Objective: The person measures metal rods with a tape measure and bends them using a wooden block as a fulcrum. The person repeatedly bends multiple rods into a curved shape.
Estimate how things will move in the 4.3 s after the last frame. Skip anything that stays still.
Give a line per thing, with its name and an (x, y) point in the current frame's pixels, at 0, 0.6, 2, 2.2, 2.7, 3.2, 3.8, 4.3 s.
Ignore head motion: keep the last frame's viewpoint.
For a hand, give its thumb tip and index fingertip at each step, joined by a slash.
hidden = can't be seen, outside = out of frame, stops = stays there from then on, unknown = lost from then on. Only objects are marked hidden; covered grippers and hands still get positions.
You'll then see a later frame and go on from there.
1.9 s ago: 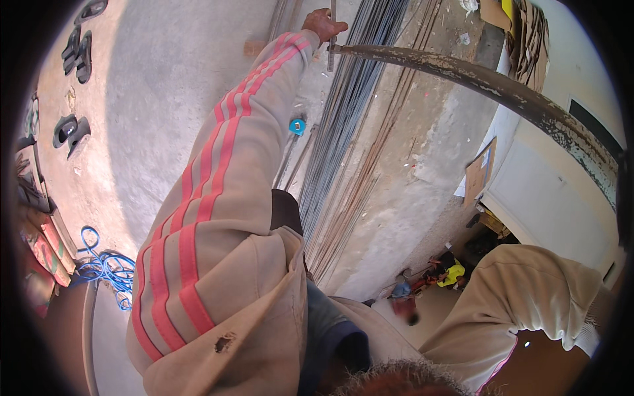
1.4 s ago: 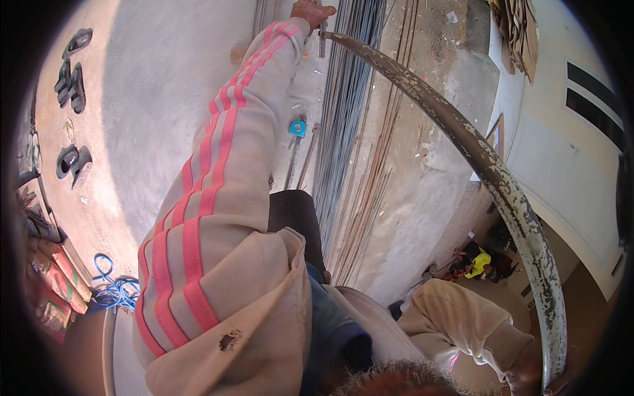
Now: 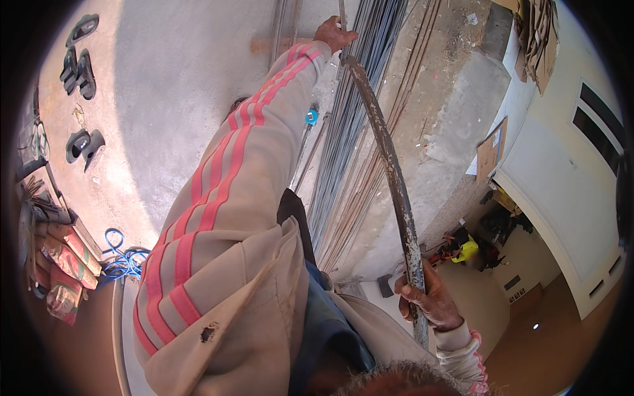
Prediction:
dark rebar bending lever with chipped paint: (390, 166) (380, 177) (367, 157) (359, 148) (342, 139) (321, 136) (270, 139) (265, 136)
pale green rebar bending lever: hidden hidden (306, 95) (303, 88) (302, 73) (295, 92) (286, 112) (290, 112)
long steel rebar rod: (342, 12) (326, 8) (344, 3) outside (343, 18) outside outside outside
left hand: (348, 37)/(340, 26) (334, 31)/(331, 25) (358, 25)/(350, 21) (359, 18)/(352, 13) (369, 1)/(363, 1) (349, 6)/(342, 6) (306, 4)/(305, 2) (309, 8)/(307, 5)
right hand: (400, 294)/(404, 266) (393, 292)/(395, 263) (367, 259)/(372, 236) (355, 242)/(359, 223) (324, 210)/(331, 193) (312, 224)/(316, 206) (287, 263)/(292, 262) (275, 246)/(280, 249)

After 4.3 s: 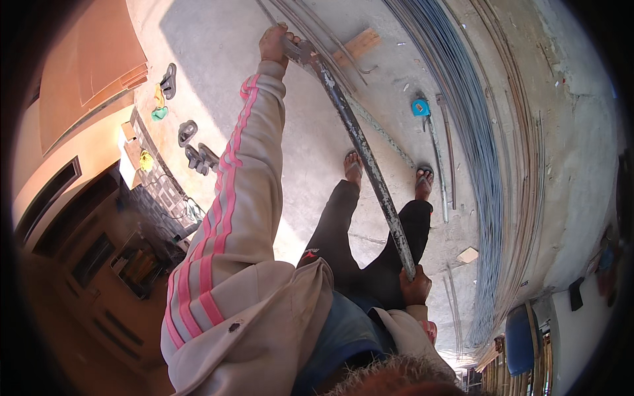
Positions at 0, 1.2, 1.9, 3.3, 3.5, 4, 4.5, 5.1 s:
dark rebar bending lever with chipped paint: (364, 150) (373, 158) (374, 145) (377, 124) (380, 131) (412, 105) (477, 97) (472, 97)
pale green rebar bending lever: (365, 115) (356, 113) (367, 115) (324, 81) (373, 122) (344, 101) (337, 101) (338, 106)
left hand: (283, 26)/(286, 24) (261, 31)/(266, 28) (277, 27)/(281, 24) (274, 24)/(279, 24) (273, 28)/(278, 24) (268, 35)/(274, 32) (255, 39)/(263, 32) (247, 39)/(259, 33)
right hand: (404, 269)/(412, 273) (404, 272)/(412, 272) (418, 267)/(424, 267) (434, 227)/(438, 226) (428, 236)/(435, 237) (438, 234)/(443, 236) (468, 171)/(475, 171) (456, 165)/(464, 163)

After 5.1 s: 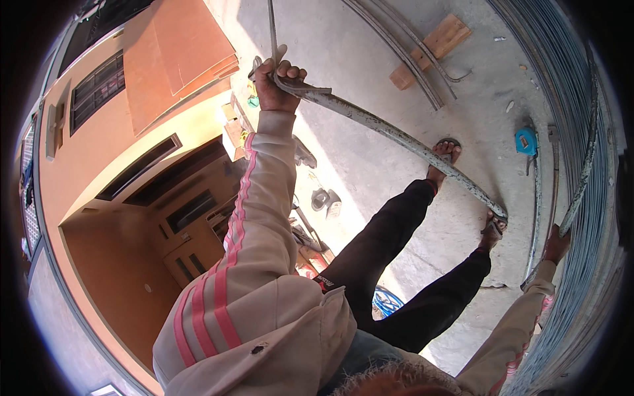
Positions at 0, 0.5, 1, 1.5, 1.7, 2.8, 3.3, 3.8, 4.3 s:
dark rebar bending lever with chipped paint: (591, 144) (593, 148) (588, 163) stops
pale green rebar bending lever: (401, 137) (403, 150) (388, 144) (476, 123) (510, 114) (509, 248) (485, 222) (489, 193) (448, 158)
long steel rebar rod: (272, 28) (270, 47) (269, 64) (302, 56) (334, 49) (429, 51) (429, 51) (429, 51) hidden
long steel rebar rod: (394, 48) (394, 48) (394, 48) (394, 48) (394, 48) (394, 48) (397, 47) (377, 37) (164, 29)
left hand: (266, 62)/(283, 48) (274, 85)/(284, 71) (274, 80)/(285, 91) (321, 79)/(331, 91) (358, 73)/(367, 86) (421, 70)/(416, 67) (427, 74)/(413, 71) (411, 57)/(412, 59) outside
right hand: (555, 226)/(565, 226) (558, 206)/(570, 206) (433, 173)/(440, 160) (530, 140)/(529, 131) (567, 131)/(565, 117) (526, 299)/(530, 298) (493, 286)/(496, 289) (485, 284)/(492, 284) (445, 267)/(458, 267)

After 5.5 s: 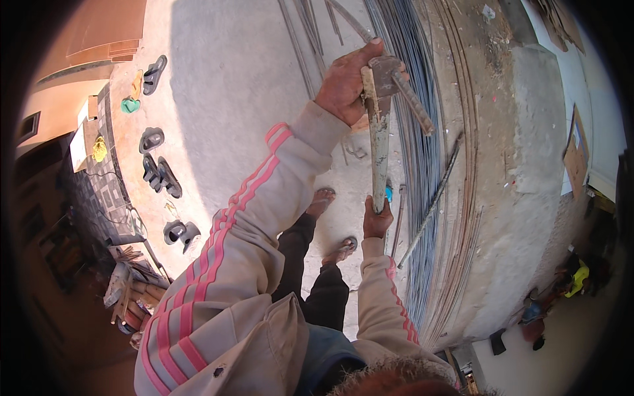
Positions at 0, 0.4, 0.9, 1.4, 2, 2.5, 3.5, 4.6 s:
dark rebar bending lever with chipped paint: (434, 203) (434, 203) (434, 203) (434, 203) (434, 203) (434, 203) (434, 203) (450, 224)
pale green rebar bending lever: (378, 144) (377, 144) (367, 156) (363, 154) (349, 175) (354, 177) (345, 184) (363, 197)
long steel rebar rod: (352, 22) (345, 31) (346, 51) (349, 59) (354, 94) (369, 106) (392, 131) (393, 132)
left hand: (375, 43)/(387, 55) (369, 52)/(382, 66) (365, 72)/(374, 85) (358, 77)/(368, 87) (338, 99)/(356, 111) (355, 117)/(360, 122) (343, 112)/(343, 118) (347, 105)/(347, 111)
right hand: (369, 198)/(373, 202) (373, 194)/(377, 196) (366, 201)/(370, 205) (364, 200)/(368, 203) (352, 215)/(356, 218) (354, 211)/(358, 213) (343, 207)/(347, 208) (422, 286)/(427, 283)

